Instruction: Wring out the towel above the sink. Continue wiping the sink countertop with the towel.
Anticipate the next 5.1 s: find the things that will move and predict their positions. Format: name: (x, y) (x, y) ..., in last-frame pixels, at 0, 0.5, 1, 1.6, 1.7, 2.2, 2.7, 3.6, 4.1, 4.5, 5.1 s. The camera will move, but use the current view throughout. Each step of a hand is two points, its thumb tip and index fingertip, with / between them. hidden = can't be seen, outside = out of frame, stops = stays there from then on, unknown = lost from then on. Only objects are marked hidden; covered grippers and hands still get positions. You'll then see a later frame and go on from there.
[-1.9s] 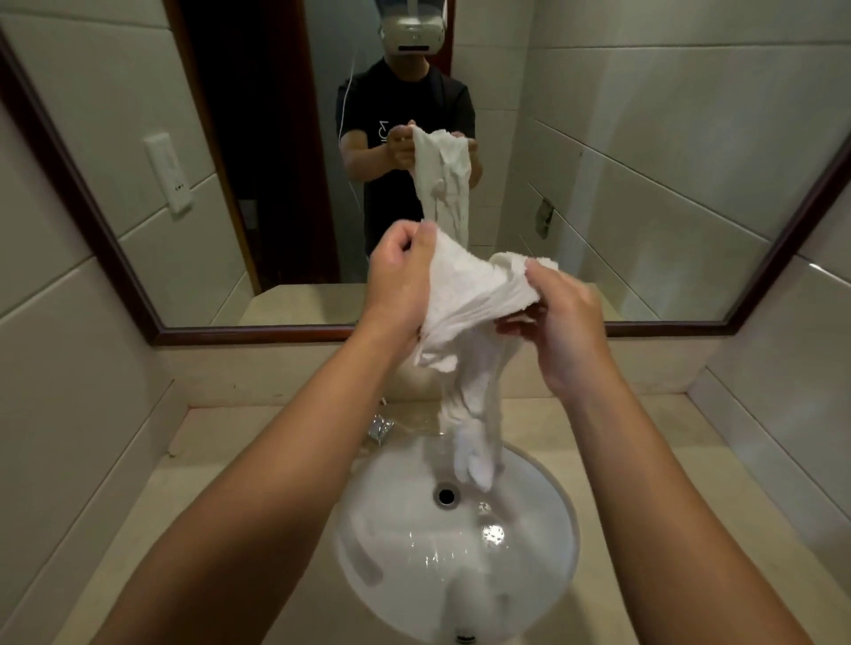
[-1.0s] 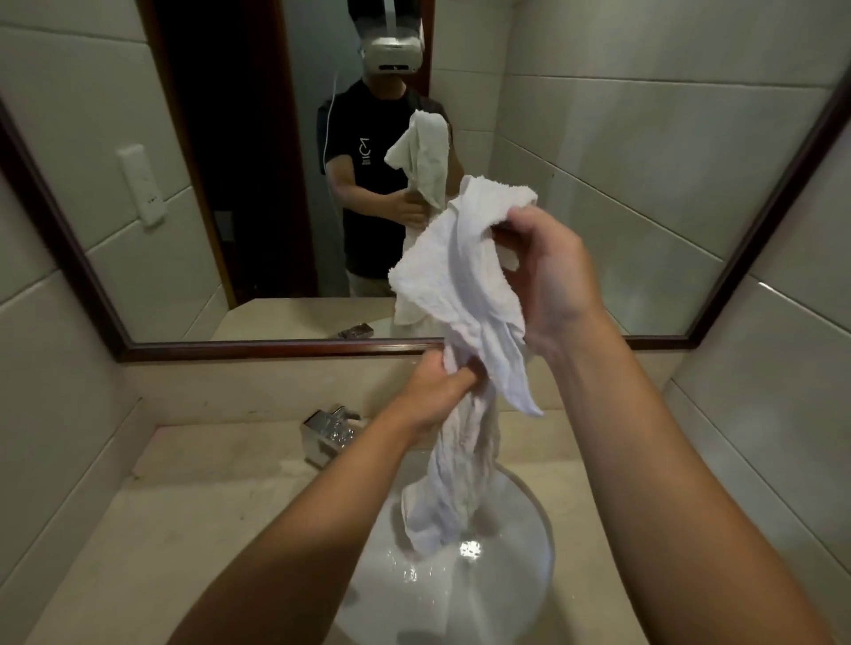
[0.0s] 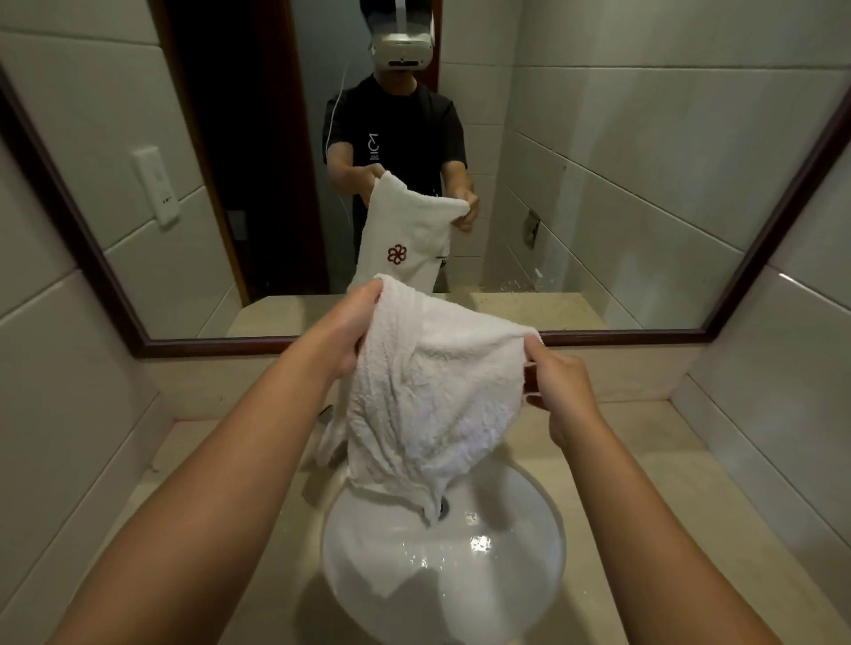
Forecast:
white towel with red flower logo: (428, 386) (437, 400) (445, 372) (428, 372) (429, 368) (436, 373) (486, 364) (620, 466) (646, 417) (699, 454) (651, 526)
left hand: (396, 280)/(420, 299) (376, 282)/(357, 302) (342, 295)/(341, 223) (392, 288)/(381, 178) (387, 285)/(374, 177) (372, 269)/(369, 202) (356, 293)/(385, 258) (575, 316)/(595, 309) (655, 349)/(686, 353) (656, 352)/(672, 347) (601, 436)/(606, 420)
right hand: (527, 335)/(510, 359) (537, 362)/(540, 308) (599, 337)/(632, 285) (531, 390)/(576, 335) (538, 386)/(568, 337) (593, 336)/(593, 312) (664, 313)/(693, 275) (769, 366)/(775, 353) (746, 371)/(767, 320) (788, 424)/(824, 407) (699, 476)/(704, 454)

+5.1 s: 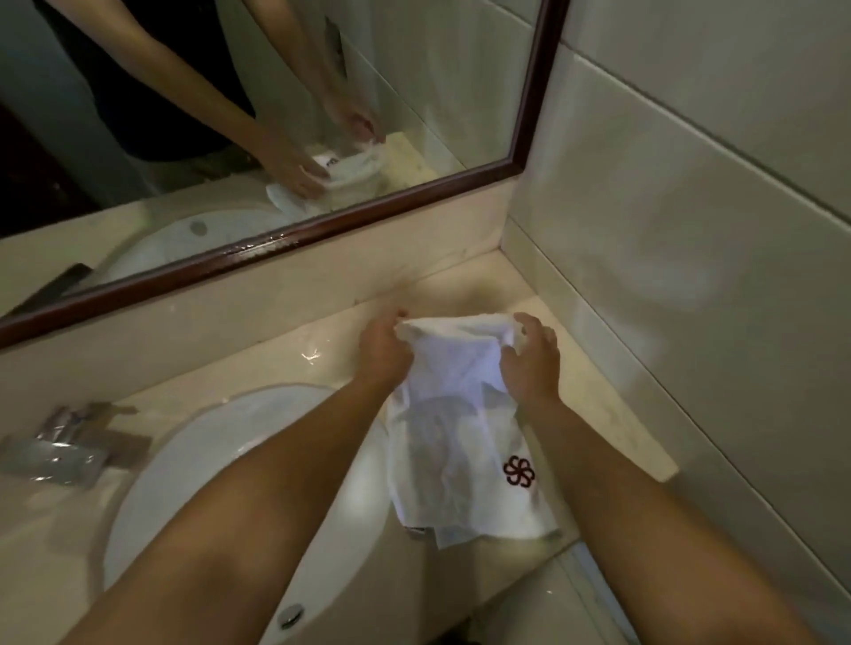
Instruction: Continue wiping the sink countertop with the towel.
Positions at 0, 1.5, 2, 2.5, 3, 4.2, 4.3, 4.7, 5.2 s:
white towel with red flower logo: (463, 426) (491, 366) (571, 437) (560, 408) (518, 351) (566, 406) (570, 404) (563, 425) (516, 448)
left hand: (400, 344)/(406, 319) (486, 341)/(470, 316) (583, 463)/(577, 426) (557, 383)/(555, 356) (513, 318)/(511, 300) (565, 395)/(557, 366) (569, 389)/(563, 362) (564, 423)/(560, 395) (519, 454)/(514, 419)
right hand: (507, 352)/(513, 324) (497, 359)/(498, 338) (595, 463)/(595, 440) (566, 393)/(575, 377) (522, 329)/(525, 315) (575, 403)/(573, 384) (580, 403)/(578, 381) (575, 436)/(577, 413) (527, 472)/(530, 432)

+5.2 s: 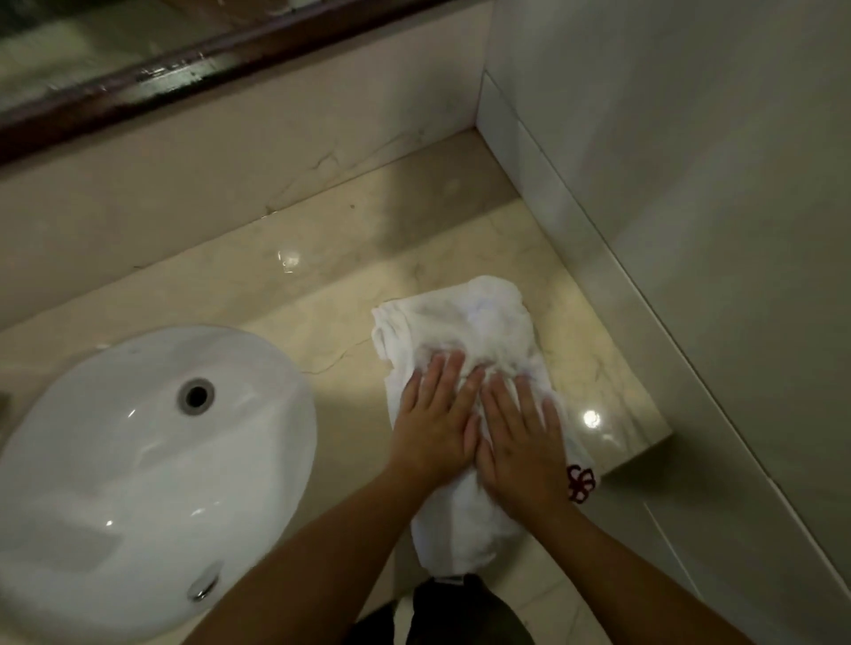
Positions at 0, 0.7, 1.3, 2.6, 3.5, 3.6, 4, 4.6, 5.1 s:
white towel with red flower logo: (472, 406) (452, 408) (405, 446) (316, 284) (96, 338) (90, 342) (147, 310) (287, 292) (370, 363)
left hand: (474, 413)/(473, 368) (445, 409)/(439, 372) (395, 445)/(386, 398) (274, 274)/(253, 274) (8, 355)/outside (10, 355)/outside (90, 321)/(83, 317) (258, 298)/(235, 268) (344, 378)/(333, 336)
right hand: (482, 435)/(492, 385) (457, 424)/(466, 386) (408, 460)/(410, 410) (310, 288)/(338, 249) (103, 362)/(95, 323) (96, 358)/(89, 323) (170, 319)/(163, 294) (300, 293)/(303, 272) (390, 377)/(382, 349)

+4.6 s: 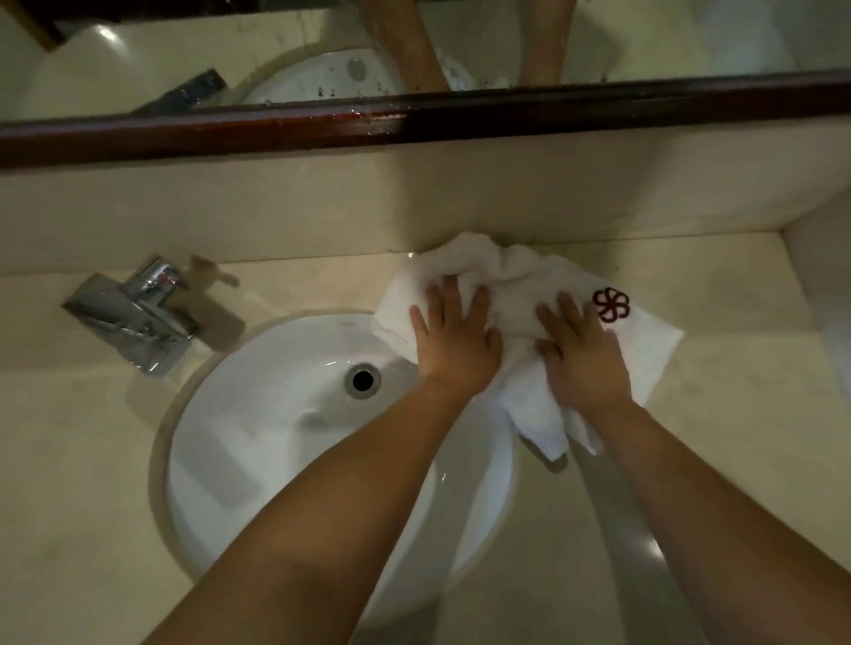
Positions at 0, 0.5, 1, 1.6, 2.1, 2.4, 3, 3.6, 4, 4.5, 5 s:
white towel with red flower logo: (521, 332) (592, 449) (612, 583) (596, 629) outside outside outside outside outside outside outside
left hand: (494, 327)/(478, 287) (560, 453)/(562, 402) (585, 615)/(573, 564) (565, 632)/(556, 561) outside/(353, 624) outside/(376, 628) outside/(330, 644) outside outside outside outside
right hand: (541, 341)/(537, 316) (612, 475)/(601, 435) (611, 614)/(628, 559) (595, 641)/(636, 573) outside/(422, 606) outside/(440, 625) outside/(387, 635) outside/(287, 640) outside/(136, 643) outside outside

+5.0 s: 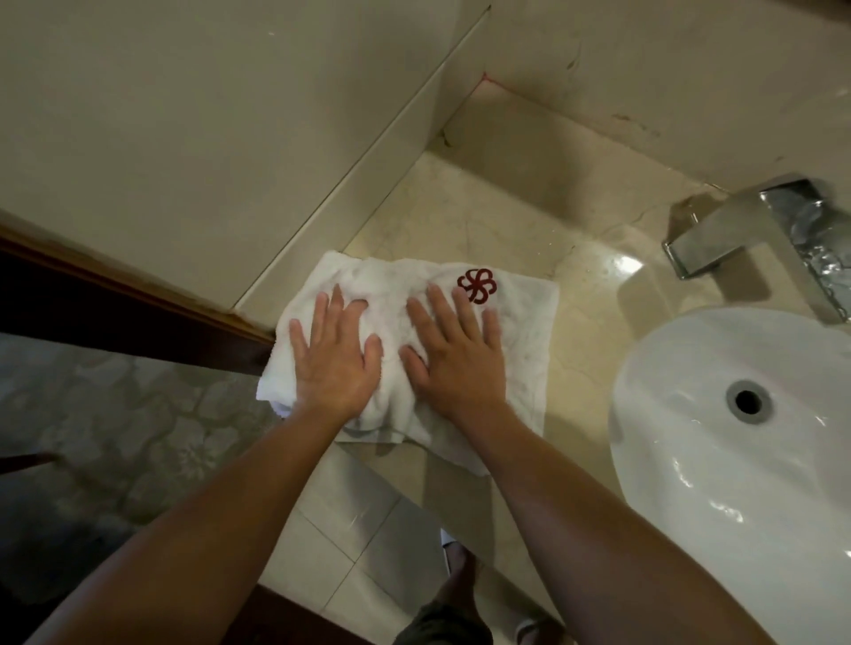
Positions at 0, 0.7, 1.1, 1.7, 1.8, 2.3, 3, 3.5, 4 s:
white towel with red flower logo: (406, 348) (482, 425) (489, 393) (522, 193) (521, 189) (448, 302) (476, 480) (643, 635) outside
left hand: (370, 335)/(359, 300) (469, 409)/(462, 363) (475, 389)/(472, 352) (493, 184)/(485, 158) (494, 179)/(487, 151) (418, 292)/(411, 257) (449, 468)/(445, 421) outside/(626, 601) outside
right hand: (408, 348)/(419, 301) (504, 431)/(524, 387) (495, 417)/(505, 370) (533, 184)/(562, 156) (535, 180)/(563, 152) (456, 305)/(475, 268) (480, 499)/(495, 442) outside outside

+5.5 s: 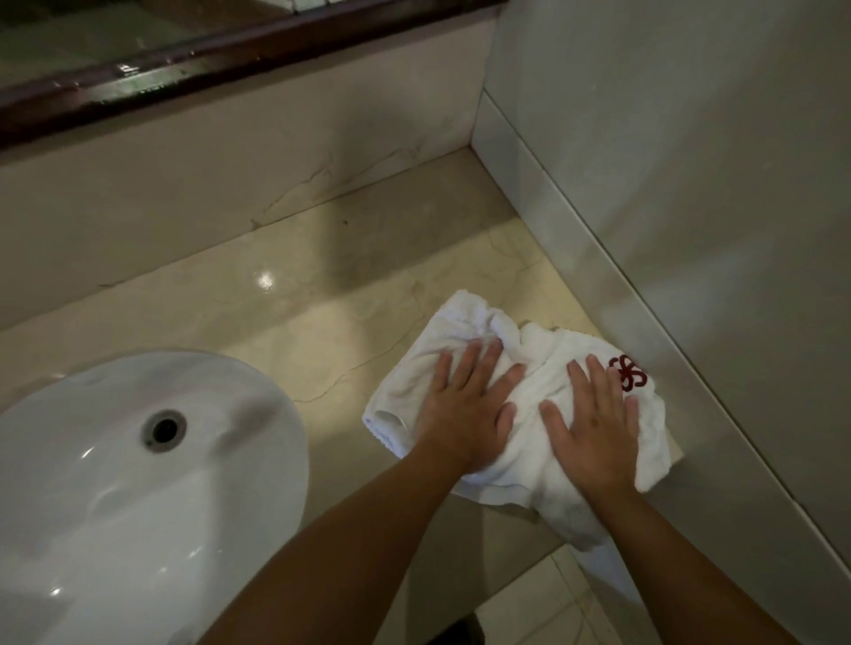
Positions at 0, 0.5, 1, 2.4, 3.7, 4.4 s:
white towel with red flower logo: (525, 406) (508, 317) (449, 232) (279, 293) outside outside
left hand: (513, 405)/(515, 364) (508, 305)/(497, 281) (440, 217)/(428, 193) (234, 292)/(231, 263) outside outside
right hand: (547, 400)/(572, 364) (527, 307)/(538, 283) (458, 205)/(462, 173) (269, 268)/(285, 232) outside outside

